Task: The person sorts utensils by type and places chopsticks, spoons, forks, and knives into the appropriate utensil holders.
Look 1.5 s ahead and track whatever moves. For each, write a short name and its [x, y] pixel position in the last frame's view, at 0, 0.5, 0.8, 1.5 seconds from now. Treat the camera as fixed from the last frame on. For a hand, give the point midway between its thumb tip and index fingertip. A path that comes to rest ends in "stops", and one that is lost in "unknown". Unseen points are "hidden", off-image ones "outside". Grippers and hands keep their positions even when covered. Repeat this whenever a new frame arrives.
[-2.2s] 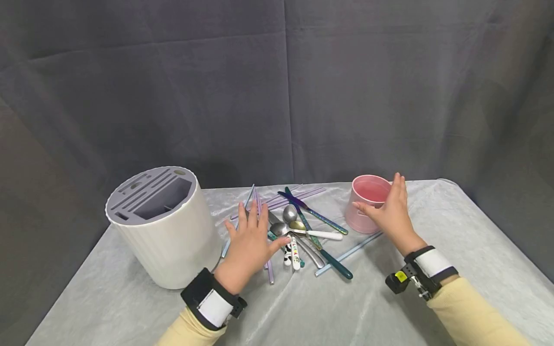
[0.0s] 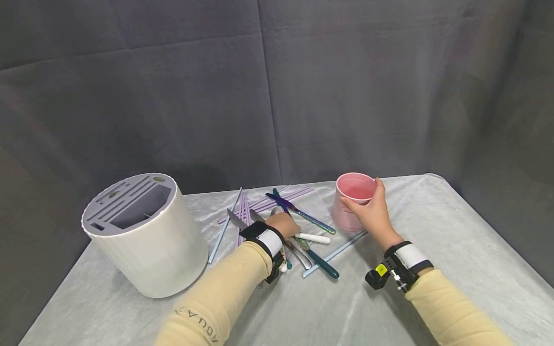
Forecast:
spoon with plain white handle: [306, 236] [303, 236] [299, 231] [292, 220]
left hand: [293, 231] [296, 232] [293, 227] [292, 214]

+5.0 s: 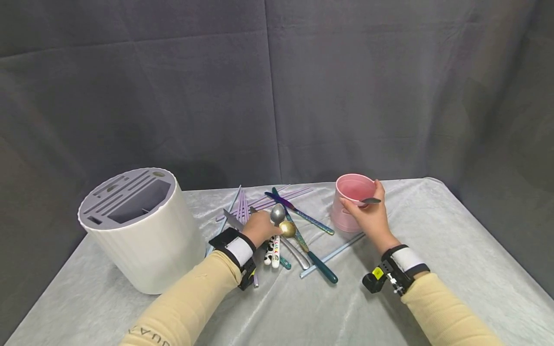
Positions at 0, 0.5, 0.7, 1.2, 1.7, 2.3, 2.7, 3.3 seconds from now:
spoon with cow-print handle: [268, 251] [271, 249] [270, 244] [260, 235] [267, 211] [285, 190] [297, 182] [316, 174]
left hand: [278, 227] [281, 229] [278, 227] [268, 224] [273, 203] [290, 185] [301, 178] [319, 170]

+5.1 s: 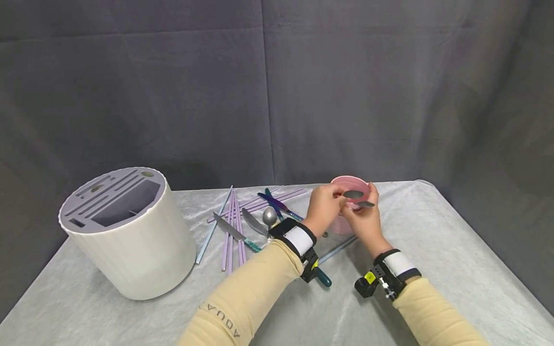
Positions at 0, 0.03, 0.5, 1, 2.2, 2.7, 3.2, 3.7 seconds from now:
spoon with cow-print handle: [350, 194] [350, 194] [351, 179] [347, 184] [360, 204] stops
spoon with colorful printed white handle: [269, 220] [269, 220] [269, 220] [269, 220] [269, 220] [269, 242] [266, 239] [264, 229]
left hand: [344, 195] [344, 195] [347, 185] [343, 185] [277, 217] [273, 233] [268, 234] [270, 225]

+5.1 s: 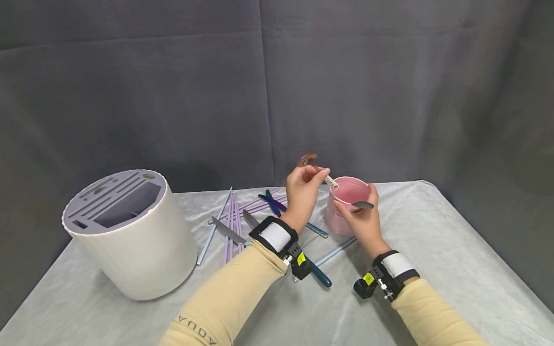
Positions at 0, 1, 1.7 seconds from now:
spoon with colorful printed white handle: [320, 172] [349, 195] [349, 203]
left hand: [323, 173] [345, 199] [340, 196]

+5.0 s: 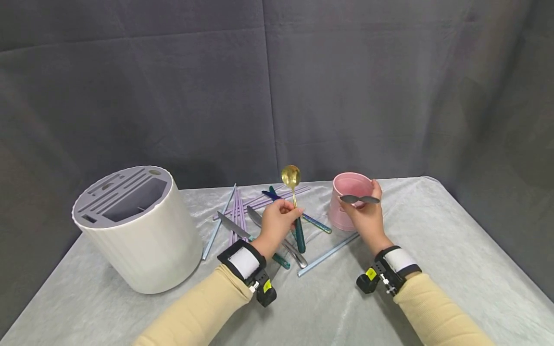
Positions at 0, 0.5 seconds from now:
gold spoon with dark green handle: [296, 209] [299, 177]
left hand: [299, 209] [305, 179]

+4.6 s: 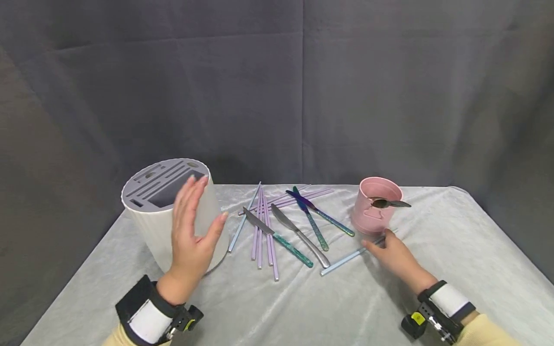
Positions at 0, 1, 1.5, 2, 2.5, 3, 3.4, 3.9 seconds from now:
iridescent purple-blue table knife: [319, 212] [319, 212] [318, 212] [318, 212] [324, 211] [323, 206] [322, 184] [258, 143]
left hand: [219, 194] [159, 199] stops
right hand: [369, 230] [341, 239] [329, 221] [326, 216] [330, 213] [327, 214] [315, 196] [250, 153]

